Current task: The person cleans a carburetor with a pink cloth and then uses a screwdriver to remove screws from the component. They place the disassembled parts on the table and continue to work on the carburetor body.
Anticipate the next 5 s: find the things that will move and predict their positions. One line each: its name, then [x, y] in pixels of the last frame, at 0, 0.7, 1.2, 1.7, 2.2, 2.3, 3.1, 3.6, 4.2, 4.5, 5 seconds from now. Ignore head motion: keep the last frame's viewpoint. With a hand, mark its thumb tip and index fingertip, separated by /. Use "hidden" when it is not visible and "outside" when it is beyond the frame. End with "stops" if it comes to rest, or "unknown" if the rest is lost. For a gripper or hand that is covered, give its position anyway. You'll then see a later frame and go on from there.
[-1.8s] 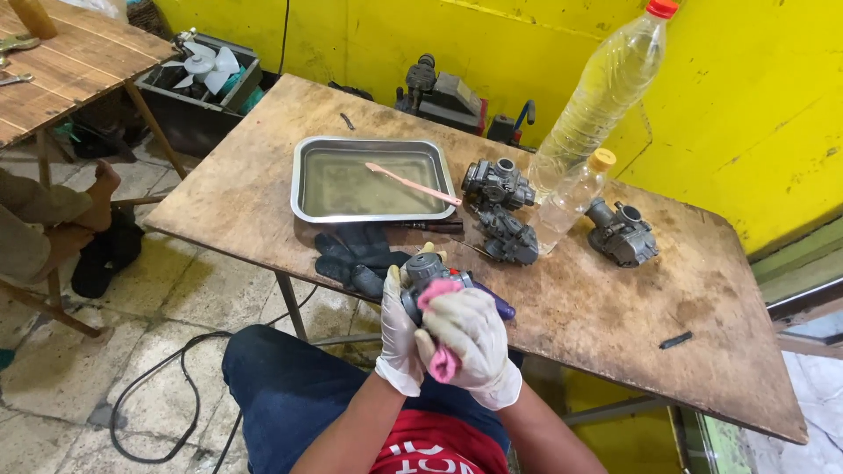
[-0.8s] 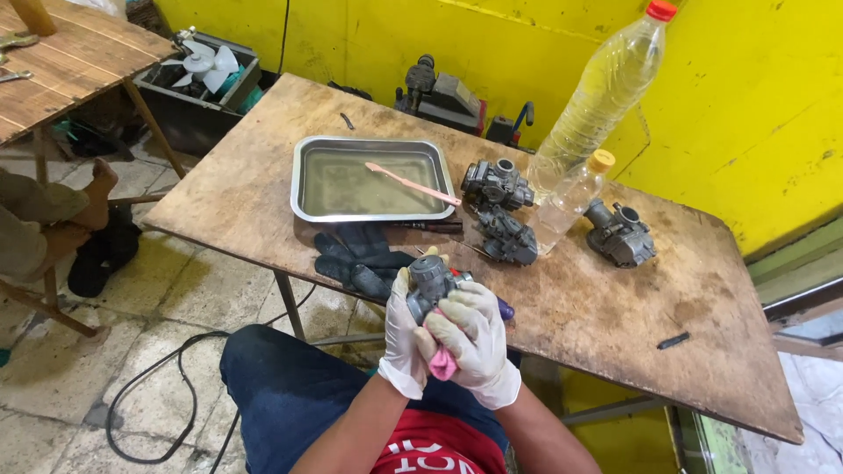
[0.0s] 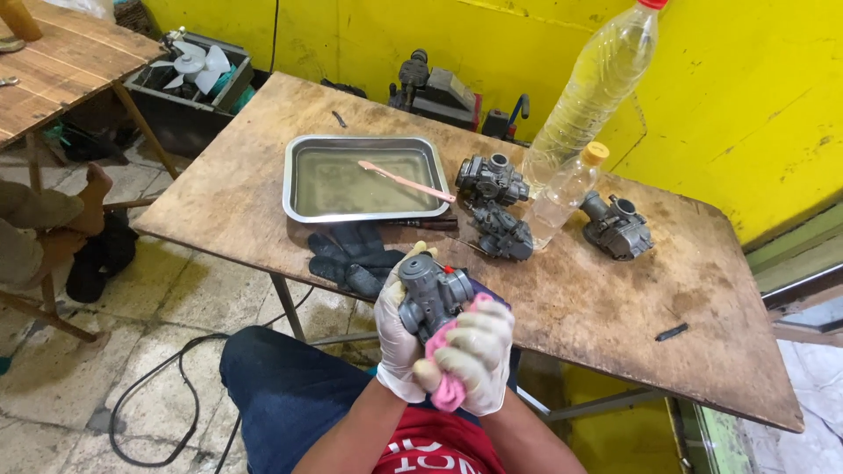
grey metal carburetor: [429, 298] [426, 296] [429, 292] [423, 290] [411, 289] [413, 290] [382, 277] [365, 276] [380, 278] [396, 281] [420, 301]
pink cloth with black swoosh: [448, 358] [477, 320] [487, 307] [461, 313] [443, 322] [450, 320] [504, 283] [520, 270] [552, 305] stops
left hand: [410, 273]/[420, 243] [393, 275]/[404, 239] [429, 298]/[402, 242] [421, 295]/[405, 238] [405, 291]/[390, 231] [407, 294]/[394, 233] [370, 262]/[373, 241] [350, 255]/[349, 233] [363, 255]/[361, 230] [379, 259]/[379, 235] [388, 260]/[407, 249]
right hand: [421, 376]/[439, 359] [470, 308]/[466, 257] [468, 265]/[444, 243] [475, 283]/[451, 254] [472, 293]/[450, 252] [468, 289]/[450, 251] [510, 249]/[510, 228] [496, 262]/[502, 239] [534, 300]/[565, 249] [529, 287]/[524, 258] [464, 289]/[447, 273]

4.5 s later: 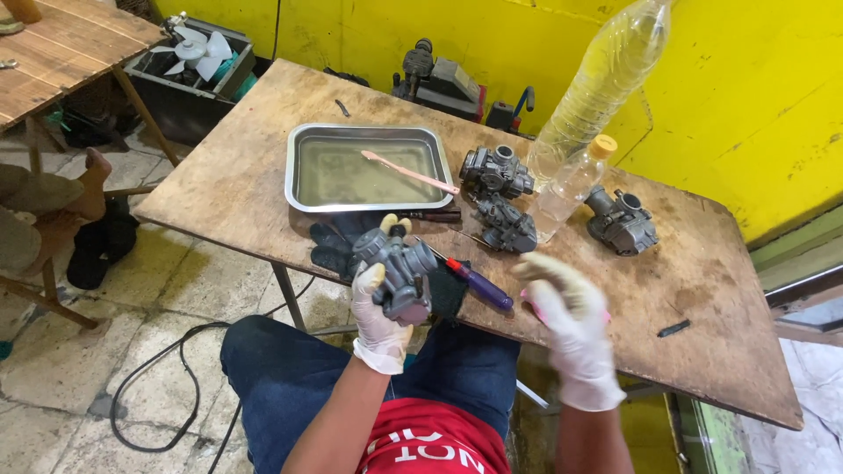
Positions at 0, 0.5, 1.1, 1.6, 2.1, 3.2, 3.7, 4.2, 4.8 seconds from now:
grey metal carburetor: [398, 274] [421, 294] [415, 292] [417, 294] [435, 234] [464, 132] stops
left hand: [380, 252]/[381, 228] [390, 253]/[409, 242] [368, 264]/[401, 245] [354, 271]/[398, 236] [316, 270]/[356, 214] [289, 269]/[326, 223] [297, 272]/[330, 226] [333, 274]/[361, 229] [361, 275]/[393, 233]
right hand: [531, 282]/[526, 253] [466, 284]/[449, 267] [450, 290]/[432, 268] [436, 301]/[440, 259] [456, 224]/[448, 208] [455, 117]/[482, 116] [448, 113]/[473, 106] [628, 133]/[628, 108] [600, 220]/[634, 192]

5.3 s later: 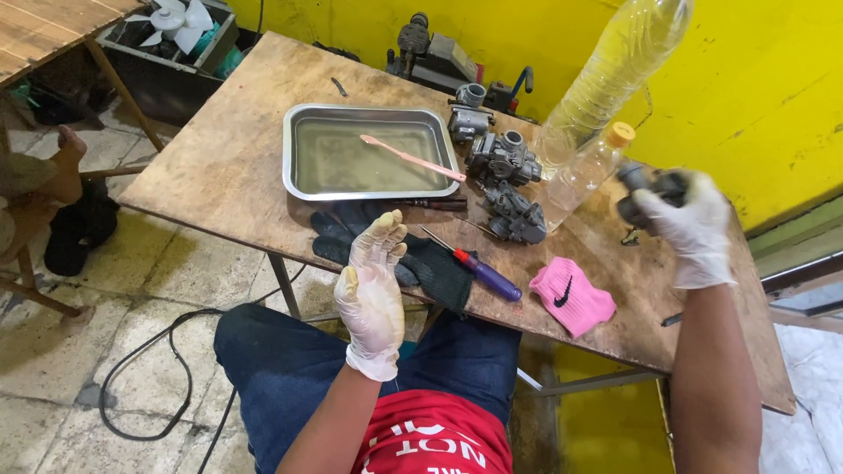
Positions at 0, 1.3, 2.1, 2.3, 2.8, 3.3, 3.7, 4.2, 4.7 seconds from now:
grey metal carburetor: [655, 198] [379, 240] [397, 252] [394, 259] [385, 256] [387, 262] [396, 279] [396, 286] [402, 297]
left hand: [346, 268]/[384, 218] [407, 263]/[349, 204] [382, 254]/[368, 210] [377, 258]/[369, 206] [359, 237]/[374, 233] [350, 251]/[397, 226] [363, 249]/[403, 236] [377, 247]/[421, 228] [396, 245]/[433, 216]
right hand: [648, 190]/[677, 171] [387, 270]/[398, 194] [411, 313]/[430, 230] [397, 320]/[423, 242] [388, 303]/[413, 249] [466, 257]/[467, 225] [451, 226]/[428, 217] [426, 243]/[419, 240] [418, 246]/[422, 259]

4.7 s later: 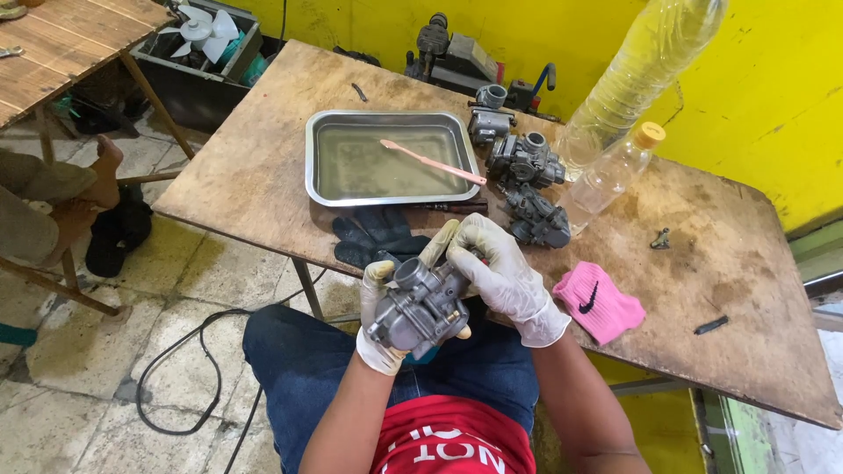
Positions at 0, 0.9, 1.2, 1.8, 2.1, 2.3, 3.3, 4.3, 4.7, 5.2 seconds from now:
grey metal carburetor: [423, 305] [469, 360] [466, 361] [458, 328] [460, 312] [462, 304] [442, 288] stops
left hand: [416, 253]/[454, 222] [458, 346]/[468, 252] [454, 348]/[474, 255] [435, 279]/[466, 242] [419, 277]/[461, 242] [419, 299]/[458, 235] [404, 277]/[444, 257] [416, 275]/[441, 260] [413, 270]/[429, 263] [409, 268]/[430, 249]
right hand: [439, 252]/[443, 265] [487, 292]/[460, 296] [490, 297]/[464, 300] [480, 240]/[475, 265] [481, 231]/[482, 253] [486, 226]/[486, 248] [465, 232]/[454, 243] [480, 216]/[448, 231] [474, 220]/[448, 235] [459, 229]/[447, 232]

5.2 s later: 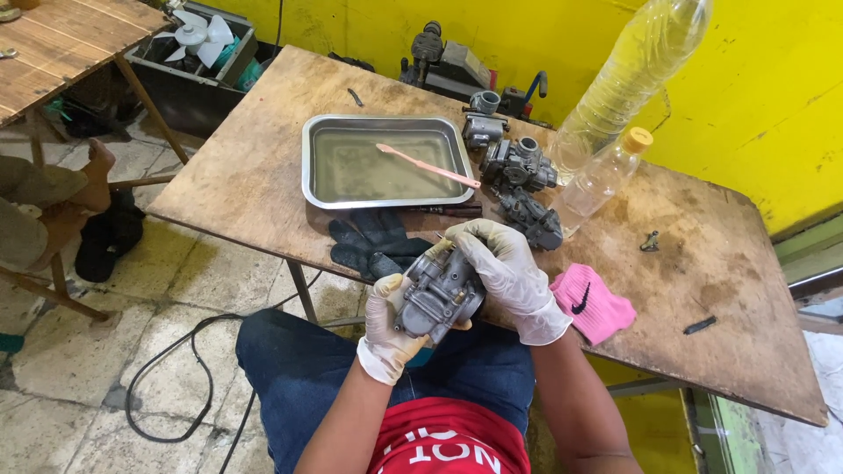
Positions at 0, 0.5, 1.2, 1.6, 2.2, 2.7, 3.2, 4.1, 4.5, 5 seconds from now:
grey metal carburetor: [440, 291] [447, 296] [444, 298] [440, 303] [450, 305] [469, 313] [502, 317] [442, 271] [441, 278] [418, 273]
left hand: [406, 270]/[427, 252] [407, 312]/[410, 234] [416, 368]/[385, 275] [425, 388]/[391, 288] [409, 384]/[365, 281] [418, 376]/[390, 268] [404, 373]/[391, 261] [405, 285]/[416, 237] [395, 286]/[418, 245] [362, 276]/[395, 246]
right hand: [455, 232]/[444, 234] [463, 243]/[445, 231] [481, 265]/[464, 246] [470, 254]/[444, 241] [491, 261]/[467, 272] [514, 257]/[489, 272] [530, 247]/[511, 269] [499, 235]/[474, 250] [503, 246]/[479, 259] [471, 239]/[446, 251]

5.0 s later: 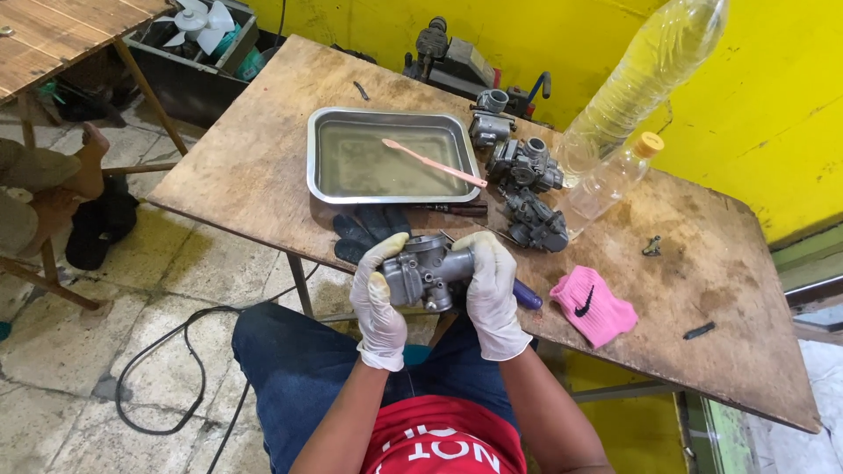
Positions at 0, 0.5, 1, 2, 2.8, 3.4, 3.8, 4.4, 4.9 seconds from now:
grey metal carburetor: [425, 273] [416, 261] [417, 260] [426, 262] [436, 257] [436, 256] [436, 256] [446, 252] [452, 253]
screwdriver with purple and red handle: [519, 291] [519, 291] [519, 291] [519, 291] [500, 259] [491, 279] [488, 270] [508, 272] [532, 230]
left hand: [371, 275]/[403, 244] [342, 267]/[371, 206] [313, 273]/[374, 202] [394, 246]/[404, 211] [399, 235]/[408, 201] [406, 239]/[408, 198] [397, 236]/[412, 190] [418, 225]/[413, 188] [409, 214]/[419, 178]
right hand: [480, 240]/[453, 251] [458, 231]/[449, 238] [452, 229]/[441, 246] [463, 250]/[455, 238] [490, 266]/[497, 251] [464, 285]/[474, 243] [452, 271]/[459, 241] [474, 276]/[479, 248] [518, 229]/[511, 211]

